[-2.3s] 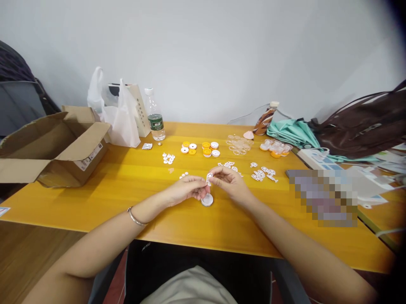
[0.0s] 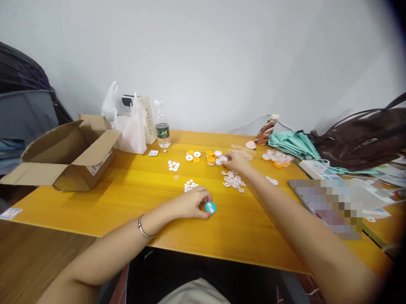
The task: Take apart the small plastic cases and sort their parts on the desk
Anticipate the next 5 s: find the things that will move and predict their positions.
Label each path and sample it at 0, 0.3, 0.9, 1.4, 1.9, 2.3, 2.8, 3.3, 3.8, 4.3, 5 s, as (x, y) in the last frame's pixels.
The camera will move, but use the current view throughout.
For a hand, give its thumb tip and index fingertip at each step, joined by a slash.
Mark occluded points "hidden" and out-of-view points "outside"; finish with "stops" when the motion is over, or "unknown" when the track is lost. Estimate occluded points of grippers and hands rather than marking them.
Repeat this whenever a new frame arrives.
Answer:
left hand: (209, 213)/(211, 205) (209, 214)/(211, 205) (212, 220)/(213, 203) (212, 212)/(211, 210) (210, 210)/(209, 210) (203, 193)/(203, 193) (189, 181)/(189, 183) (199, 187)/(198, 188) (215, 210)/(214, 208) (213, 210)/(209, 209) (198, 182)/(195, 183)
right hand: (223, 161)/(224, 162) (218, 162)/(220, 158) (215, 198)/(220, 194) (211, 220)/(214, 207) (211, 217)/(216, 207) (212, 216)/(215, 207) (211, 215)/(215, 206) (211, 215)/(215, 206) (211, 218)/(217, 207) (211, 217)/(217, 207) (212, 215)/(213, 205)

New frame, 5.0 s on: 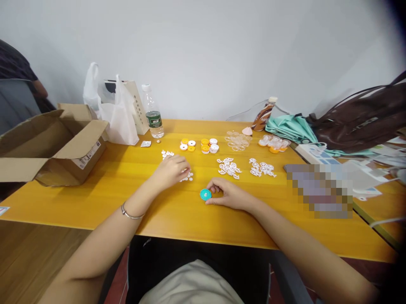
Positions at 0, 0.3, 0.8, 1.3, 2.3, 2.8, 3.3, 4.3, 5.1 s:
teal round case base: (206, 195) (206, 195) (207, 196) (207, 196) (208, 196) (206, 196) (206, 194) (220, 155) (191, 147)
left hand: (192, 171)/(189, 172) (185, 170)/(184, 172) (205, 195)/(204, 192) (206, 195)/(201, 193) (206, 194)/(201, 194) (206, 193)/(202, 191) (170, 166)/(168, 168) (202, 195)/(207, 189) (204, 197)/(208, 196)
right hand: (206, 203)/(208, 193) (207, 202)/(208, 193) (207, 202)/(209, 195) (206, 202)/(211, 194) (207, 201)/(210, 194) (207, 201)/(209, 195) (208, 200)/(206, 193) (220, 160)/(221, 153) (189, 149)/(192, 144)

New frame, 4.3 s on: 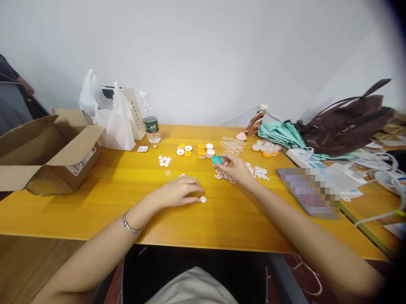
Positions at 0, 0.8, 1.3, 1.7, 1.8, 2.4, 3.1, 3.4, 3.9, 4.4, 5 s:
teal round case base: (217, 160) (189, 152) stops
orange round case base: (267, 155) (267, 155) (267, 155) (267, 155) (267, 155) (267, 155) (264, 155) (263, 156) (241, 152) (207, 182) (206, 188)
clear plastic lid: hidden hidden hidden hidden hidden hidden (268, 150) (268, 150) (245, 146) (210, 176) (209, 180)
small white disc: (203, 199) (205, 202) (205, 203) (206, 203) (206, 204) (206, 205) (158, 153) (156, 158) stops
left hand: (200, 200)/(204, 194) (202, 202)/(206, 201) (205, 204)/(207, 204) (206, 204)/(206, 204) (206, 205)/(207, 204) (206, 205)/(210, 206) (160, 153)/(160, 154) (155, 159)/(155, 159) (157, 156)/(159, 151) (200, 184)/(199, 177) (212, 204)/(203, 189)
right hand: (217, 164)/(217, 158) (187, 153)/(189, 149) (239, 148)/(237, 149) (255, 160)/(254, 160) (250, 157)/(248, 155) (276, 152)/(270, 145) (268, 152)/(270, 149) (266, 152)/(271, 150) (244, 148)/(247, 141) (208, 177)/(209, 168) (203, 189)/(209, 185)

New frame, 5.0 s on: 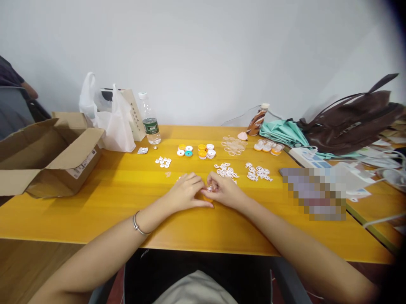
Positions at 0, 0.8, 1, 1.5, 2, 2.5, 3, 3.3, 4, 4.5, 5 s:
orange round case base: (206, 190) (204, 191) (198, 186) (203, 193) (202, 195) (202, 196) (202, 194) (201, 194) (203, 195) (205, 200) (206, 200)
clear plastic lid: (210, 181) (209, 186) (205, 181) (207, 188) (211, 189) (210, 189) (210, 190) (209, 188) (214, 178) (249, 153) (240, 150)
white slotted plastic insert: hidden (209, 187) (204, 182) (206, 188) (209, 190) (209, 190) (208, 192) (207, 190) (207, 191) (209, 200) (210, 198)
left hand: (213, 206)/(204, 191) (209, 195)/(203, 193) (207, 192)/(197, 189) (209, 200)/(198, 194) (209, 200)/(197, 195) (209, 202)/(198, 196) (209, 202)/(199, 196) (207, 201)/(198, 195) (210, 202)/(201, 195) (208, 208)/(213, 200) (208, 209)/(210, 197)
right hand: (203, 191)/(209, 186) (209, 192)/(207, 182) (204, 191)/(205, 173) (205, 199)/(202, 178) (205, 193)/(206, 180) (204, 194)/(205, 183) (206, 197)/(205, 182) (204, 197)/(205, 181) (214, 180)/(217, 171) (247, 157)/(252, 153) (243, 153)/(253, 146)

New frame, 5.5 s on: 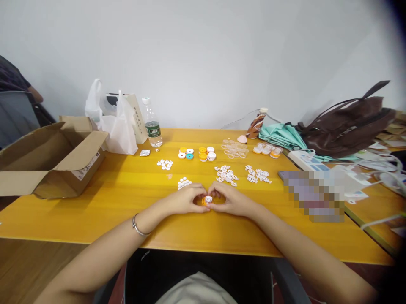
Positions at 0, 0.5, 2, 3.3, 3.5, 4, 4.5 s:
white slotted plastic insert: (209, 198) (208, 199) (204, 181) (203, 182) (204, 184) (203, 185) (207, 181)
left hand: (210, 211)/(207, 202) (209, 211)/(201, 202) (205, 189)/(211, 179) (199, 180)/(201, 182) (200, 181)/(202, 186) (200, 182)/(197, 189) (203, 185)/(206, 178)
right hand: (209, 205)/(210, 199) (208, 204)/(207, 203) (204, 187)/(204, 192) (206, 183)/(204, 180) (206, 180)/(206, 182) (202, 185)/(205, 184) (206, 182)/(208, 182)

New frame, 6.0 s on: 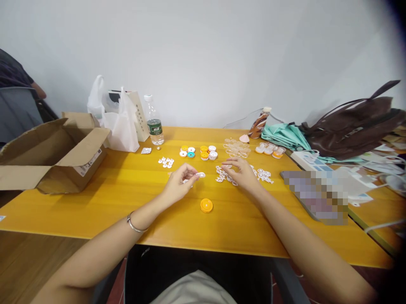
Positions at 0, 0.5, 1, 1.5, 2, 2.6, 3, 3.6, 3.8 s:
white slotted plastic insert: (201, 175) (206, 183) (205, 184) (205, 184) (206, 183) (200, 176) (203, 180) (257, 162) (264, 171)
left hand: (200, 176)/(196, 174) (205, 182)/(202, 182) (207, 181)/(203, 187) (206, 181)/(203, 187) (206, 180)/(202, 185) (200, 175)/(198, 179) (203, 178)/(200, 183) (205, 183)/(205, 185) (206, 188)/(207, 189)
right hand: (221, 168)/(220, 167) (208, 182)/(208, 185) (207, 181)/(208, 182) (207, 182)/(211, 185) (208, 181)/(212, 184) (223, 168)/(225, 170) (213, 178)/(209, 170) (254, 164)/(259, 166) (263, 171)/(270, 175)

